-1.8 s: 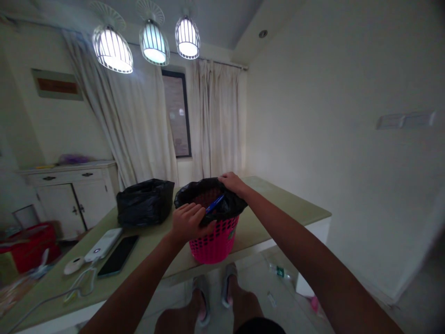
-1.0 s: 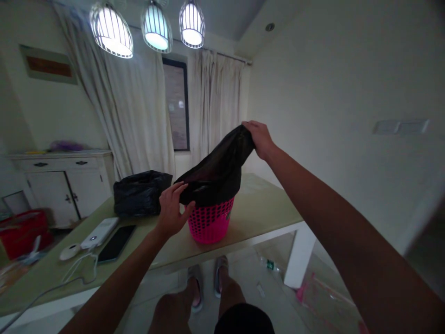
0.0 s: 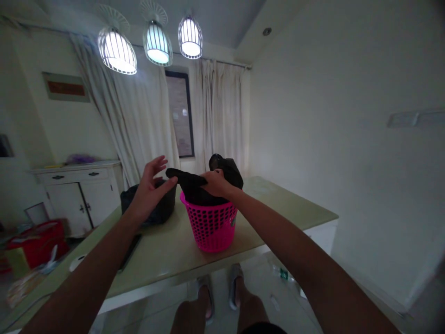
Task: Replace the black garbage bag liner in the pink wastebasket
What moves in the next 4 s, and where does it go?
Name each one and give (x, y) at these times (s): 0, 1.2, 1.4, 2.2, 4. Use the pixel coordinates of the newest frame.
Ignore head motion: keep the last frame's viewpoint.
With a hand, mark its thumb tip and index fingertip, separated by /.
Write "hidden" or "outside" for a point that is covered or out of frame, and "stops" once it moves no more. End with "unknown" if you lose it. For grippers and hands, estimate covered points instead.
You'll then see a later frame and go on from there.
left hand: (179, 180)/(168, 158) (203, 177)/(203, 176) unknown
right hand: (199, 184)/(198, 185) (216, 170)/(219, 174) (209, 167)/(213, 174) (204, 171)/(209, 179) (229, 192)/(228, 192)

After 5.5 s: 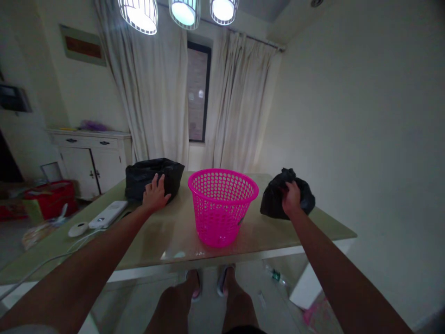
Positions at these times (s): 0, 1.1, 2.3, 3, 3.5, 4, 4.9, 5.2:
empty black garbage bag: (153, 180) (175, 139) (230, 177) (222, 182) (216, 185) (224, 176) (219, 203) (216, 195)
pink plastic wastebasket: (221, 210) (221, 210) (221, 210) (221, 210) (211, 226) (214, 218) hidden hidden
left hand: (171, 193)/(164, 176) (181, 98)/(178, 102) (200, 182)/(209, 178) unknown
right hand: (285, 181)/(287, 181) (268, 217)/(273, 206) (265, 220)/(267, 209) (265, 218)/(262, 214) (254, 190)/(251, 191) (260, 179)/(260, 179) (247, 212)/(247, 212) (231, 179)/(231, 166)

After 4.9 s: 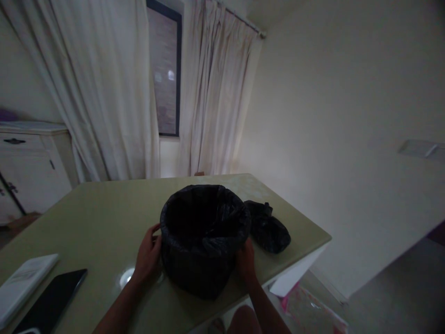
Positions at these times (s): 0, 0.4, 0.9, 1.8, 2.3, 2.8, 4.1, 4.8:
empty black garbage bag: (204, 238) (200, 239) (199, 238) (197, 236) (196, 236) (202, 240) (151, 173) hidden
left hand: (165, 234)/(163, 226) (161, 233)/(163, 228) (158, 233)/(163, 227) (160, 236)/(164, 232) (147, 234)/(150, 231) (174, 255)/(179, 242) (168, 216)/(171, 218) unknown
right hand: (237, 239)/(235, 234) (222, 220)/(219, 196) unknown

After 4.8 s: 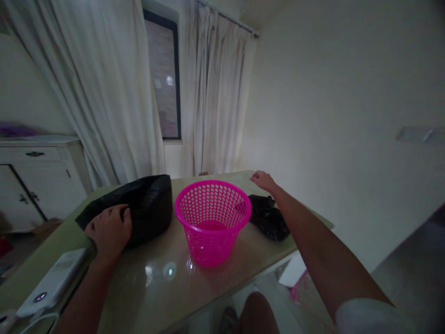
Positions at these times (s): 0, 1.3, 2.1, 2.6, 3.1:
black garbage bag with trash: (268, 217) (214, 197) (214, 213) (216, 216) (217, 213)
right hand: (249, 179)/(251, 177) (209, 166)/(212, 170) (232, 190)/(229, 192) (228, 196)/(221, 196) (227, 190)/(223, 184)

